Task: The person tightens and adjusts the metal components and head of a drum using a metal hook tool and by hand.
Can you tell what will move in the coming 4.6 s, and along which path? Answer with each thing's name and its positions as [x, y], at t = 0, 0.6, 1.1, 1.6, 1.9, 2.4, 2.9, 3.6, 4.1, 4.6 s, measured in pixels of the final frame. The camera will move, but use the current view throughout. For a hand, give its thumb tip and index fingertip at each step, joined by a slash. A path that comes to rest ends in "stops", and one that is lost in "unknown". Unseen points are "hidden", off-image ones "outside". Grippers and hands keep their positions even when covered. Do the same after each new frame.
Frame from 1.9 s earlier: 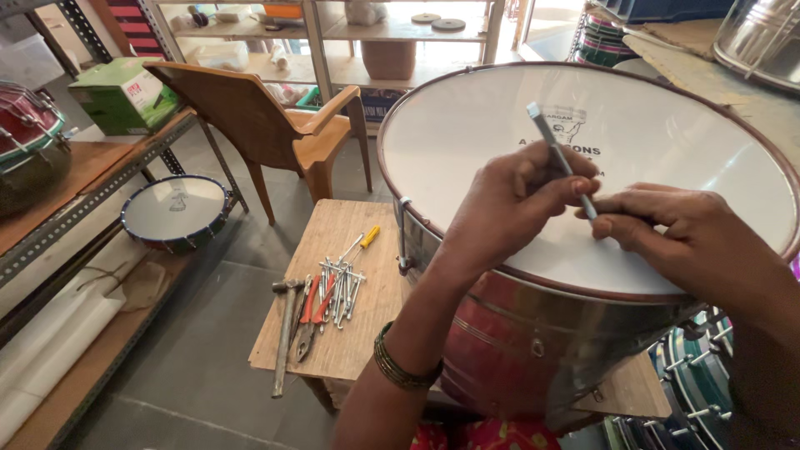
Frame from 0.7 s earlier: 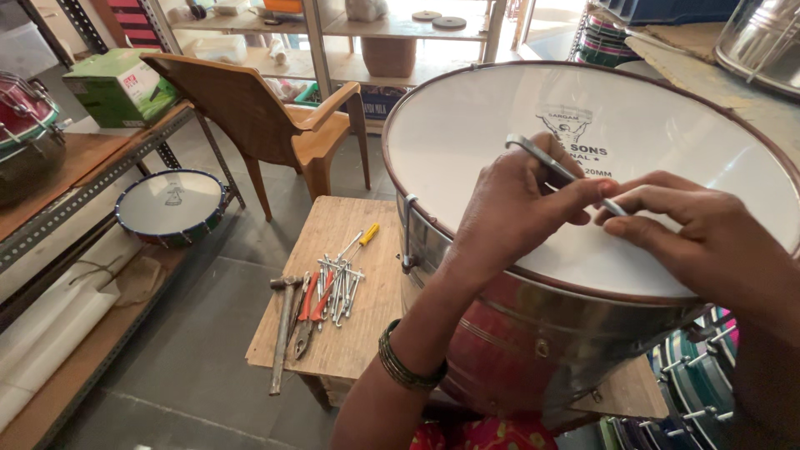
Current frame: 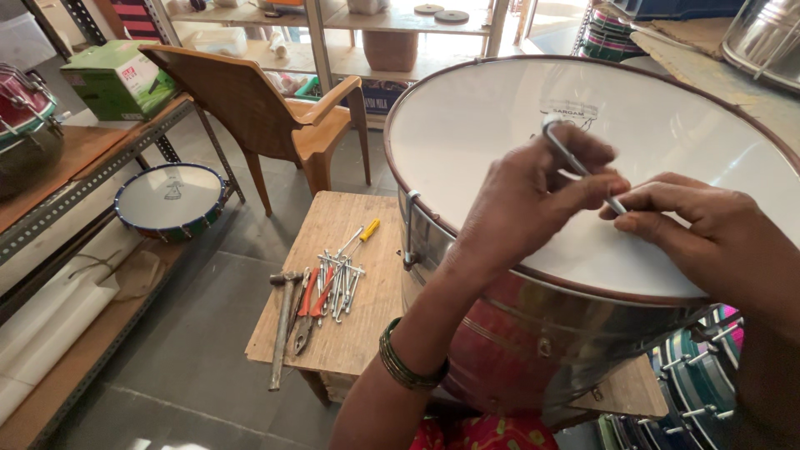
metal hook bolt: [582, 169] [573, 156] [577, 152] [575, 154] [572, 152] [573, 157] [571, 158] [548, 143] [590, 169] [613, 179]
left hand: [622, 178]/[609, 155] [616, 174]/[605, 165] [601, 185]/[588, 164] [604, 184]/[576, 188] [586, 172]/[574, 181] [618, 164]/[612, 142] [620, 170]/[615, 159] [572, 143]/[580, 143] [620, 187]/[616, 184] [636, 204]/[624, 193]
right hand: [619, 220]/[613, 214] [609, 228]/[613, 229] [617, 220]/[614, 219] [621, 219]/[619, 221] [612, 226]/[611, 227] [612, 221]/[615, 222] [609, 224]/[611, 223] [639, 203]/[630, 206] [662, 167]/[658, 161] [634, 167]/[623, 155]

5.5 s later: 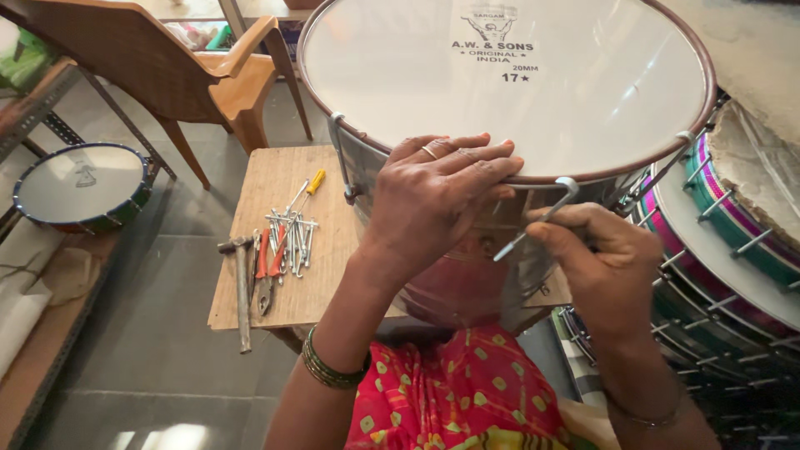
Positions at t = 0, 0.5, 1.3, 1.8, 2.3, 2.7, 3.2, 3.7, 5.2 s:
metal hook bolt: [540, 220] [532, 211] [502, 216] hidden hidden hidden hidden hidden hidden
left hand: [509, 189]/[516, 163] [507, 189]/[513, 165] [532, 193]/[525, 158] [516, 181]/[504, 164] [514, 182]/[500, 162] [521, 185]/[506, 159] [522, 186]/[511, 158] [521, 186]/[513, 159] [523, 193]/[508, 167]
right hand: [535, 225]/[539, 214] [526, 216]/[532, 211] [510, 218]/[514, 218] [483, 293]/[489, 292] [446, 345]/[438, 346] [475, 305]/[465, 302] [487, 277]/[476, 269] [488, 274]/[475, 272] [484, 271]/[476, 280]

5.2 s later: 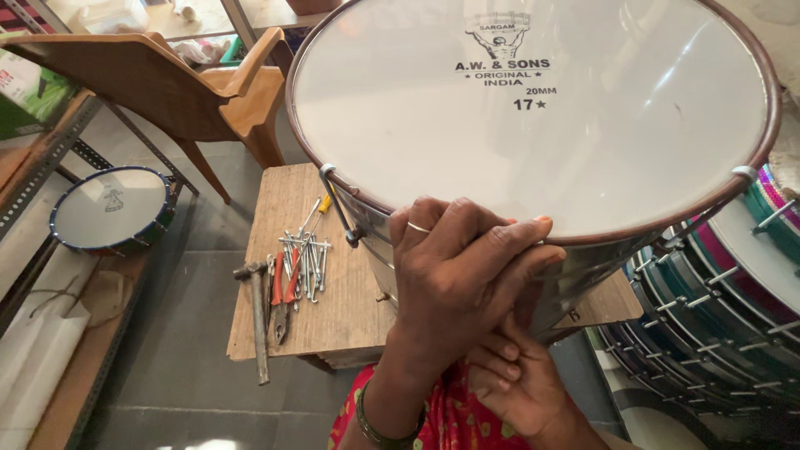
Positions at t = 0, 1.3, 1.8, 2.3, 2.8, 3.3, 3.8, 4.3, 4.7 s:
right hand: [512, 311]/[503, 325] [519, 312]/[510, 332] [520, 314]/[513, 334] [499, 334]/[490, 340] [517, 324]/[523, 324] [535, 310]/[547, 316] [546, 305]/[561, 317] [543, 307]/[554, 315] [519, 316]/[521, 315]

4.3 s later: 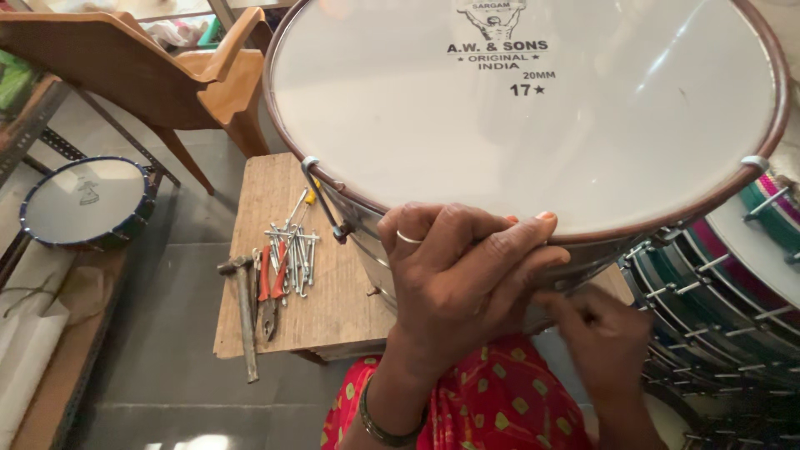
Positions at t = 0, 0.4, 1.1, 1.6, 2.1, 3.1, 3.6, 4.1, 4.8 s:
metal hook bolt: hidden hidden [521, 271] hidden hidden hidden hidden hidden [536, 247]
left hand: [562, 253]/[545, 220] [561, 256]/[543, 216] [560, 263]/[544, 223] [558, 252]/[543, 230] [554, 247]/[539, 230] [555, 253]/[539, 229] [552, 253]/[537, 235] [552, 254]/[533, 237] [554, 265]/[531, 219]
right hand: [538, 300]/[549, 308] [514, 310]/[516, 310] [512, 305]/[506, 316] [511, 301]/[507, 321] [512, 301]/[507, 320] [513, 299]/[507, 321] [514, 301]/[506, 318] [512, 301]/[511, 322] [512, 303]/[505, 314]

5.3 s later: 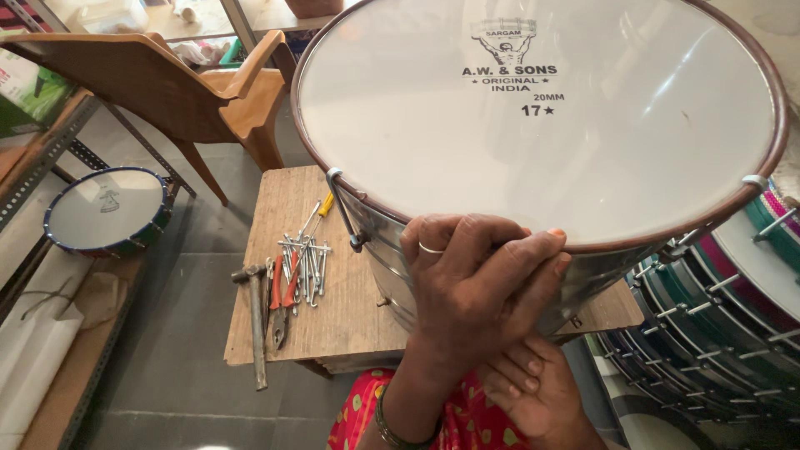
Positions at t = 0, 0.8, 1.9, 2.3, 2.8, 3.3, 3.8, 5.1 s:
large steel drum with white head: [531, 167] [531, 167] [531, 167] [531, 167] [531, 167] [531, 167] [541, 167] [563, 154]
left hand: [564, 256]/[554, 239] [576, 264]/[564, 239] [563, 257]/[552, 234] [564, 256]/[554, 236] [524, 277]/[504, 236] [380, 280]/[348, 244] [364, 251]/[358, 242] [499, 320]/[478, 286]
right hand: [522, 322]/[525, 344] [512, 322]/[525, 315] [524, 315]/[523, 333] [526, 318]/[531, 340] [568, 327]/[549, 357] [724, 280]/[725, 269] [531, 346]/[639, 277] [631, 283]/[671, 223]

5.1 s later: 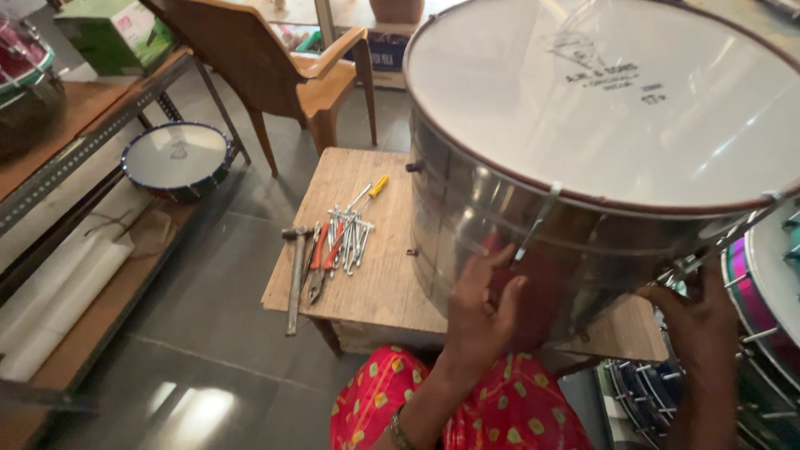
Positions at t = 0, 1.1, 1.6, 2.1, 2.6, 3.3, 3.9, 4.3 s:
large steel drum with white head: [606, 169] [575, 160] stops
metal hook bolt: hidden hidden [336, 255] [359, 212] [467, 310] [476, 303] [499, 285] [456, 288]
left hand: [521, 278]/[510, 245] [354, 270]/[336, 272] [345, 256]/[339, 257] [357, 212]/[355, 205] [451, 275]/[450, 262] [496, 312]/[481, 289] [514, 310]/[503, 290] [490, 304]/[481, 283]
right hand: [645, 293]/[696, 246] [487, 388]/[485, 367] [479, 387]/[476, 367] [487, 372]/[484, 347] [484, 352]/[466, 327] [501, 354]/[484, 349] [507, 344]/[490, 341] [492, 345]/[474, 343]

